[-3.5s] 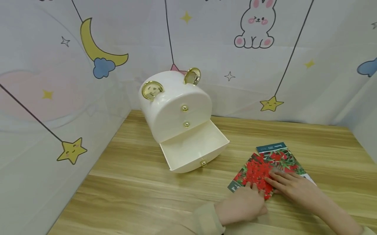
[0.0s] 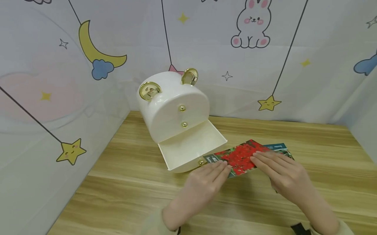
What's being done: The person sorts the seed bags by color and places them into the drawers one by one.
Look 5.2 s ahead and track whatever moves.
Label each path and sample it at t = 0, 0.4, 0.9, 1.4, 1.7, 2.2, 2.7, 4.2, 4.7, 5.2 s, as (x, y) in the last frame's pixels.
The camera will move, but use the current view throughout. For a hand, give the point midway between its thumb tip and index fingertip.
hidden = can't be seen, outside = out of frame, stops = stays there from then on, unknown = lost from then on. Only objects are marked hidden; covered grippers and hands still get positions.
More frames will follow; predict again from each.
seed packet with dense red flowers: (238, 158) (226, 150) (211, 147) (201, 150) (198, 150) (194, 147) (194, 145) (188, 142) stops
left hand: (223, 170) (209, 162) (195, 157) (186, 159) (183, 159) (178, 158) (177, 154) (178, 152) (184, 154) (190, 157)
right hand: (257, 160) (240, 152) (224, 149) (214, 152) (211, 152) (207, 149) (205, 145) (201, 143) (202, 144) (208, 148)

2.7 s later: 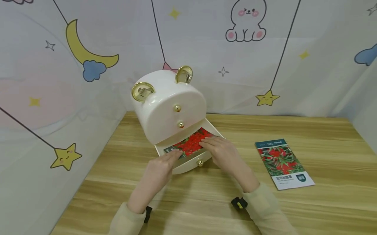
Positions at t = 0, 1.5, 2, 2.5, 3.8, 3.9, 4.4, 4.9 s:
left hand: (173, 155) (175, 153) (181, 155) (187, 158) (216, 163) (219, 164) (230, 167) (241, 167)
right hand: (203, 144) (198, 143) (200, 144) (205, 148) (230, 169) (231, 170) (241, 175) (248, 172)

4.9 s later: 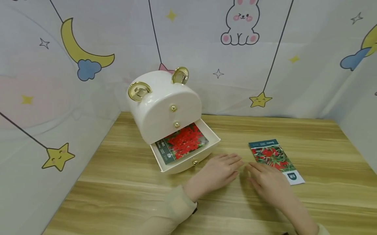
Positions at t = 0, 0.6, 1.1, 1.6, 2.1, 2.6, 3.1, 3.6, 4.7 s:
seed packet with red flowers, green leaves and white label: (275, 161) (275, 161) (275, 161) (276, 161) (276, 160) (275, 160) (275, 158) (272, 155) (251, 145)
left hand: (236, 166) (244, 165) (251, 162) (254, 158) (256, 160) (257, 158) (259, 155) (253, 152) (231, 147)
right hand: (242, 171) (252, 172) (261, 172) (262, 174) (264, 176) (270, 175) (273, 172) (274, 169) (266, 159)

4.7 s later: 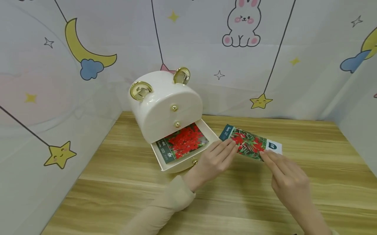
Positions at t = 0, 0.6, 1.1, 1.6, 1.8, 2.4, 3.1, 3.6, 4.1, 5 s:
seed packet with red flowers, green leaves and white label: (250, 144) (231, 145) (217, 149) (206, 149) (202, 149) (193, 148) (188, 147) (183, 143) stops
left hand: (231, 147) (219, 153) (208, 159) (197, 161) (194, 162) (186, 163) (179, 161) (176, 154) (176, 155) (157, 133)
right hand: (265, 159) (252, 154) (238, 153) (227, 151) (224, 150) (215, 150) (205, 147) (201, 148) (206, 147) (200, 158)

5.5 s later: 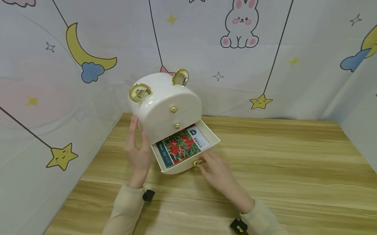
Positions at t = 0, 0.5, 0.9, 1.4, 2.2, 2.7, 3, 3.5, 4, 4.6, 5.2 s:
white drawer with gold knob: (187, 150) (187, 150) (187, 150) (186, 150) (186, 149) (185, 147) (185, 147) (184, 145) (182, 145) (181, 143) (179, 141)
left hand: (139, 125) (134, 121) (133, 120) (132, 115) stops
right hand: (195, 162) (193, 162) (191, 162) (190, 163) (191, 163) (191, 161) (190, 160) (189, 157) (187, 154) (184, 149) (181, 146)

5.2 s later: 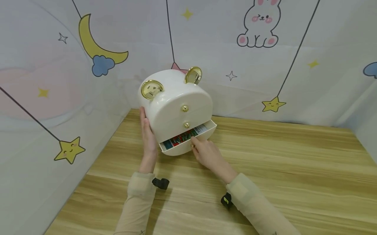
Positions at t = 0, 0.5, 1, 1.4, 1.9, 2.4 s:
right hand: (190, 146) (187, 143) (186, 140) stops

